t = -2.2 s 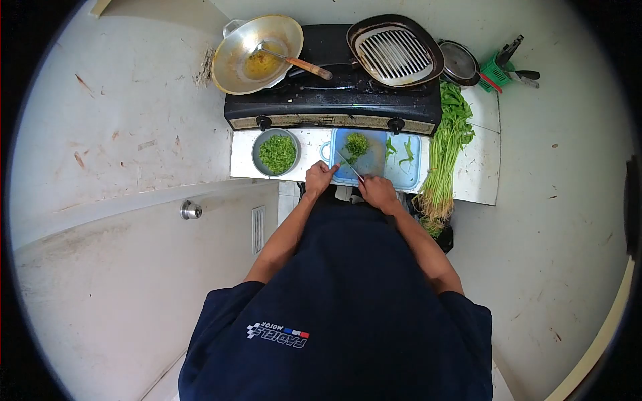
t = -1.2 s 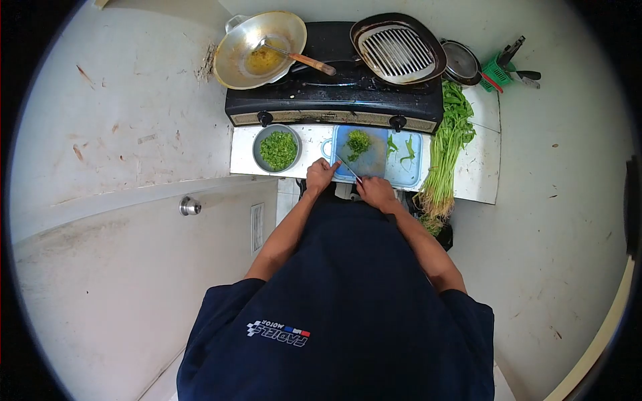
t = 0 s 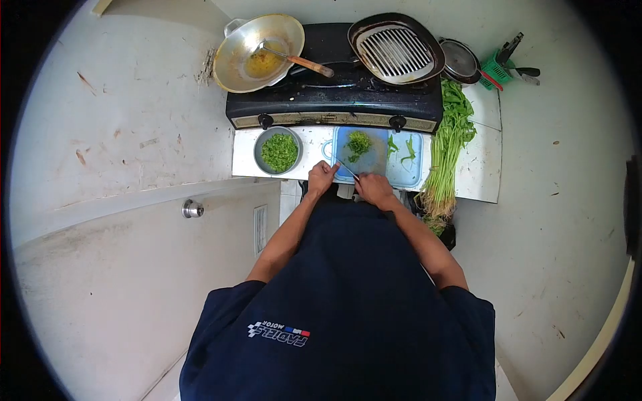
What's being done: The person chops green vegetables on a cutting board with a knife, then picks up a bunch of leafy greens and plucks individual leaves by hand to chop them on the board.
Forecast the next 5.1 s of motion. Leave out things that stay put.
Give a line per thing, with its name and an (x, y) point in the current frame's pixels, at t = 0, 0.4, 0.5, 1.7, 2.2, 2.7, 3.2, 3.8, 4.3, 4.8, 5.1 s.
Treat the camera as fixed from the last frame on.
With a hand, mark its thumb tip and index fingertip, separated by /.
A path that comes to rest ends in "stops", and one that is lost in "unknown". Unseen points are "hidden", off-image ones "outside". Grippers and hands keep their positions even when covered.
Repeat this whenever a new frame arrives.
kitchen knife with red handle: (351, 171) (353, 175) (353, 175) (353, 174) (352, 176) (353, 176) (367, 164) (366, 159) (369, 168) (366, 148) (371, 144)
left hand: (339, 164)/(329, 174) (339, 164)/(328, 174) (339, 165)/(329, 174) (338, 166)/(329, 175) (338, 166)/(329, 175) (337, 166)/(330, 176) (335, 165)/(333, 169) (354, 161)/(359, 144) (338, 173)/(337, 156) (334, 168)/(332, 152) (333, 161)/(333, 143)
right hand: (356, 182)/(365, 183) (358, 186)/(367, 186) (358, 186)/(366, 186) (358, 184)/(365, 185) (357, 186)/(363, 185) (359, 186)/(366, 186) (370, 174)/(378, 176) (374, 171)/(382, 169) (379, 177)/(386, 170) (377, 156)/(383, 150) (378, 152)/(385, 151)

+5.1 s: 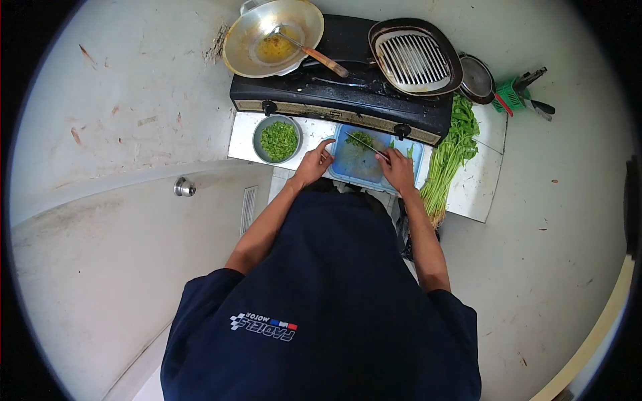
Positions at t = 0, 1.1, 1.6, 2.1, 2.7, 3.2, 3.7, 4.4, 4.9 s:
kitchen knife with red handle: (372, 148) (362, 166) (385, 197) (415, 212) (427, 217) (430, 218) (431, 216) (459, 206) (466, 169)
small leafy green sprig: (410, 153) (410, 153) (410, 153) (410, 153) (413, 156) (407, 156) (408, 158) (425, 176) (433, 186)
left hand: (332, 159)/(334, 141) (338, 150)/(353, 137) (364, 155)/(372, 149) (391, 161)/(401, 163) (405, 172)/(414, 174) (400, 158)/(407, 155) (399, 170)/(407, 167) (434, 185)/(433, 182) (429, 193)/(428, 189)
right hand: (378, 157)/(385, 157) (363, 182)/(372, 185) (382, 211)/(386, 218) (413, 219)/(416, 223) (426, 225)/(430, 228) (428, 224)/(430, 227) (428, 221)/(430, 225) (447, 214)/(443, 215) (444, 188)/(450, 187)

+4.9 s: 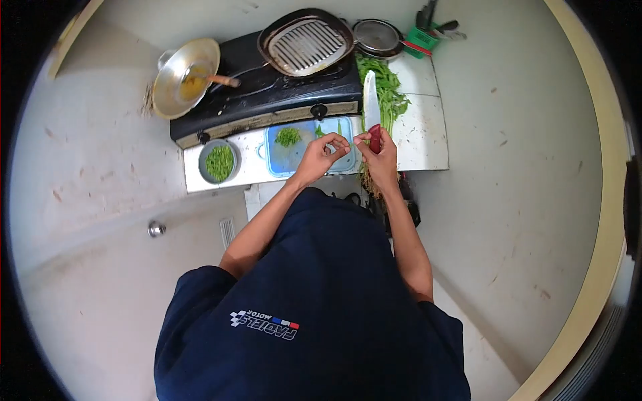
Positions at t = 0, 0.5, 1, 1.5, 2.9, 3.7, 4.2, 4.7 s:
kitchen knife with red handle: (372, 112) (341, 125) (343, 114) (347, 106) (303, 145) (298, 164) stops
small leafy green sprig: (352, 144) (333, 160) (328, 147) (324, 134) (286, 156) stops
left hand: (348, 152)/(347, 149) (331, 165)/(329, 163) (324, 149)/(324, 149) (316, 140)/(319, 139) (277, 161)/(280, 157) stops
right hand: (356, 139)/(364, 137) (331, 156)/(341, 148) (327, 142)/(337, 140) (321, 129)/(331, 129) (305, 156)/(313, 160) (304, 176)/(314, 174) stops

